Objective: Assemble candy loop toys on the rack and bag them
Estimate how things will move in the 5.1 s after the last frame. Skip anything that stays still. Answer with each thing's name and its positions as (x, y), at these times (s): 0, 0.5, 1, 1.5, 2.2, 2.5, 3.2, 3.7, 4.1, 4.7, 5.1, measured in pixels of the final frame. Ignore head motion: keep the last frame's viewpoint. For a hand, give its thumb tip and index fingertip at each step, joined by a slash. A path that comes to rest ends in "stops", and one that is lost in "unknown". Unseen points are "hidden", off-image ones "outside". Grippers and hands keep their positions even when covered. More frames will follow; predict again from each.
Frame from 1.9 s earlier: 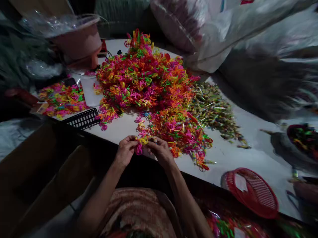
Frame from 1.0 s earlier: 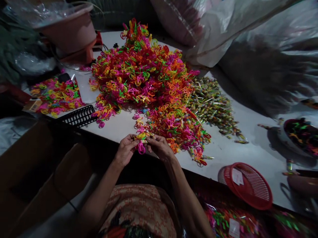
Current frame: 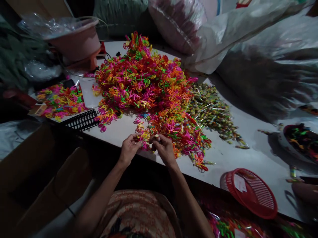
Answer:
pink loop toy: hidden hidden hidden hidden (99, 118) (103, 112) (140, 142) (142, 140) (143, 139) hidden hidden
yellow and green loop toy: hidden hidden hidden hidden hidden hidden hidden hidden hidden (104, 112) (129, 138)
wrapped candy stick: (155, 138) (158, 137) (156, 142) (155, 141) (150, 147) hidden hidden hidden hidden hidden hidden
left hand: (145, 141)/(141, 134) (143, 142)/(142, 137) (144, 142)/(140, 139) (141, 139)/(138, 140) (99, 119)/(102, 115) (104, 113)/(106, 106) (142, 144)/(139, 138) (144, 145)/(142, 139) (122, 120)/(121, 113) (110, 112)/(109, 112) (136, 137)/(133, 139)
right hand: (149, 138)/(151, 143) (155, 135)/(155, 138) (153, 138)/(153, 141) (150, 137)/(150, 141) (160, 137)/(157, 131) (148, 143)/(147, 137) (146, 142)/(145, 144) (144, 145)/(144, 146) (152, 135)/(150, 129) (209, 132)/(210, 131) (204, 129)/(205, 132)

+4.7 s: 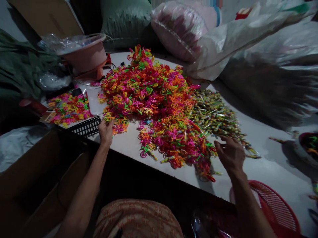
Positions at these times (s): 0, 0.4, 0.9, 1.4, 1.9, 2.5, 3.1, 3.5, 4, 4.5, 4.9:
yellow and green loop toy: (108, 119) (132, 145) (131, 143) (133, 144) (140, 146) (147, 151) (147, 152) (148, 159) (149, 162) (147, 151) (149, 145)
wrapped candy stick: hidden hidden hidden (217, 137) (156, 152) (156, 149) (155, 154) (153, 157) (152, 160) (153, 154) (153, 156)
left hand: (114, 119)/(113, 119) (139, 144)/(136, 145) (138, 144)/(135, 144) (141, 145)/(137, 144) (146, 149)/(144, 147) (148, 155)/(147, 150) (148, 157)/(148, 143) (150, 159)/(151, 154) (150, 162)/(153, 156) (147, 150)/(149, 145) (125, 125)/(125, 119)
right hand: (214, 140)/(215, 139) (209, 137)/(210, 139) (215, 132)/(216, 134) (217, 130)/(219, 132) (153, 150)/(153, 151) (154, 147)/(154, 145) (153, 151)/(152, 153) (154, 154)/(153, 155) (155, 159)/(155, 156) (153, 150)/(151, 150) (174, 145)/(170, 137)

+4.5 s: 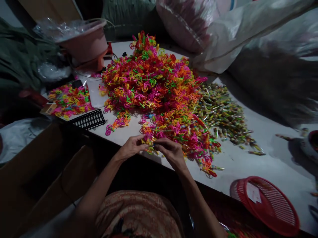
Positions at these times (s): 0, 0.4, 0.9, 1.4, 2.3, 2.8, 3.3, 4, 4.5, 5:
orange and yellow loop toy: hidden (126, 116) (136, 139) (136, 140) (150, 144) (144, 142) (148, 143) (149, 142) hidden hidden
orange and pink loop toy: hidden hidden hidden hidden hidden hidden hidden hidden (113, 126) (133, 135)
wrapped candy stick: hidden hidden hidden (232, 133) (153, 141) (156, 147) (155, 146) (157, 144) hidden hidden
left hand: (150, 144)/(151, 139) (127, 119)/(127, 113) (142, 141)/(137, 139) (140, 138)/(136, 137) (154, 145)/(154, 148) (149, 145)/(148, 141) (150, 147)/(149, 143) (153, 146)/(151, 144) (112, 131)/(112, 130) (137, 135)/(135, 134)
right hand: (155, 144)/(153, 144) (177, 140)/(174, 132) (213, 132)/(218, 135) (228, 131)/(226, 131) (155, 142)/(154, 140) (160, 142)/(158, 143) (156, 144)/(155, 147) (157, 144)/(155, 148) (165, 145)/(162, 135) (215, 132)/(213, 136)

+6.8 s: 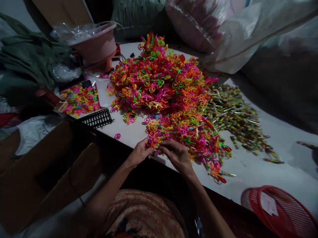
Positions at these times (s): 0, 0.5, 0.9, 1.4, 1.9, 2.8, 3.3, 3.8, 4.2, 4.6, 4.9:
pink and lime loop toy: hidden (129, 115) (136, 131) (141, 135) (160, 147) (161, 150) (159, 142) hidden hidden hidden hidden
orange loop toy with black wheel: hidden hidden (132, 117) (132, 117) (132, 117) (132, 117) (132, 115) (135, 126) (135, 129) (139, 132) (145, 138)
wrapped candy stick: hidden hidden hidden (235, 143) (170, 147) (168, 150) hidden hidden hidden hidden hidden
wrapped candy stick: hidden hidden hidden hidden hidden hidden hidden hidden (242, 147) (249, 139) (177, 141)
left hand: (157, 147)/(156, 140) (131, 121)/(133, 119) (135, 132)/(133, 131) (145, 137)/(142, 135) (164, 147)/(161, 145) (165, 152)/(162, 150) (130, 118)/(133, 115) (135, 124)/(132, 124) (130, 124)/(128, 123) (141, 129)/(134, 129) (147, 138)/(141, 133)
right hand: (160, 144)/(159, 144) (191, 141)/(188, 136) (243, 140)/(238, 139) (239, 142)/(236, 140) (172, 147)/(169, 147) (167, 148)/(165, 154) (190, 132)/(190, 124) (238, 141)/(244, 144) (238, 145)/(242, 149) (243, 135)/(245, 135) (176, 143)/(176, 132)

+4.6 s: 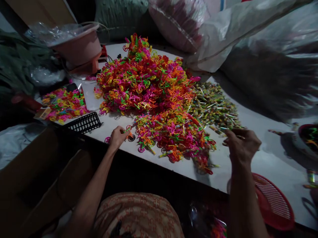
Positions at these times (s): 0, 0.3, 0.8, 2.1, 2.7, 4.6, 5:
black plastic grid rack: (84, 124) (84, 124) (84, 124) (84, 124) hidden (95, 130) (137, 163)
orange loop toy with black wheel: (129, 134) (135, 139) (143, 149) (165, 126) hidden hidden hidden
wrapped candy stick: (227, 132) (164, 140) (149, 145) hidden hidden hidden hidden
heap of loop toys with candy: (173, 136) (173, 136) (173, 136) (173, 136) (173, 128) (177, 131) (177, 131)
left hand: (130, 130)/(124, 132) (135, 139)/(130, 134) (144, 147)/(140, 140) (140, 141)/(136, 131) (165, 140)/(158, 122) (95, 125)/(91, 121) (129, 154)/(117, 142)
right hand: (222, 129)/(224, 129) (163, 142)/(163, 131) (151, 142)/(154, 140) (177, 127)/(178, 121) (177, 141)/(191, 129) (169, 141)/(163, 136) (164, 135)/(160, 135)

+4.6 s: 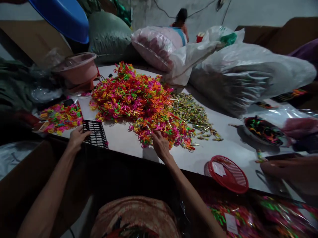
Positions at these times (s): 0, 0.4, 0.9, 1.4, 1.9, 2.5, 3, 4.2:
black plastic grid rack: (95, 134) (131, 158) (135, 152) (131, 147) (128, 148) (133, 142) (134, 143) (128, 144)
orange loop toy with green candy: hidden (152, 131) (133, 140) (131, 136) (116, 142) (129, 140) (118, 143) (117, 142)
left hand: (94, 131)/(90, 128) (124, 153)/(113, 145) (130, 159)/(115, 156) (121, 156)/(124, 148) (116, 166)/(116, 156) (122, 152)/(123, 147) (118, 149)/(119, 138) (120, 142)/(121, 142)
right hand: (156, 139)/(152, 136) (152, 135)/(149, 135) (132, 144)/(133, 145) (129, 140)/(129, 141) (118, 144)/(118, 144) (124, 143)/(126, 144) (118, 143)/(117, 144) (141, 142)/(141, 143)

